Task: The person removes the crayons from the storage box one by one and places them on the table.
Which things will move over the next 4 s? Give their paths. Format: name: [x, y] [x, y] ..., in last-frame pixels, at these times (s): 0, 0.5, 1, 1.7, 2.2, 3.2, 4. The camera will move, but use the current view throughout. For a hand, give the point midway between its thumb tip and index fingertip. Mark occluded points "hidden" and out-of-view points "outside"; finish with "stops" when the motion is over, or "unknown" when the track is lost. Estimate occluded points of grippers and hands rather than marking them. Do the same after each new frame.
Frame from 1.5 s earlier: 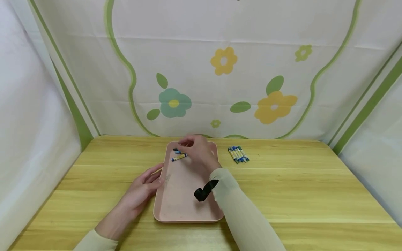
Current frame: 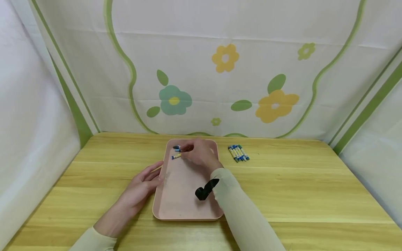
blue crayon with yellow wrapper: [180, 155] [179, 154] [180, 154] [179, 154] [177, 147] [186, 144] [205, 142]
right hand: [179, 154] [179, 157] [179, 157] [178, 155] [175, 149] [187, 146] [207, 144]

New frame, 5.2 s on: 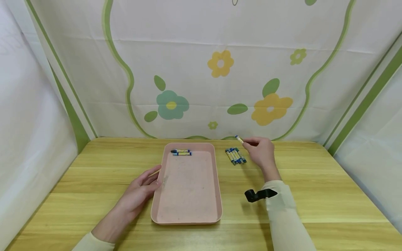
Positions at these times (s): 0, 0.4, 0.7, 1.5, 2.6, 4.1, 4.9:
blue crayon with yellow wrapper: [241, 141] [242, 143] [242, 147] [242, 153] [242, 154] [243, 154] hidden
right hand: [244, 142] [244, 144] [245, 148] [244, 152] [244, 149] [241, 144] [228, 140]

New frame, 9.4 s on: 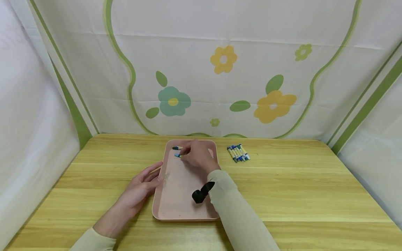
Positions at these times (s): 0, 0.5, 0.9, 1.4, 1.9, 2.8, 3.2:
light blue crayon with yellow wrapper: [182, 157] [183, 157] [182, 155] [181, 148] [188, 144] [199, 145] [203, 143]
right hand: [179, 158] [180, 159] [179, 157] [178, 148] [185, 146] [197, 146] [201, 145]

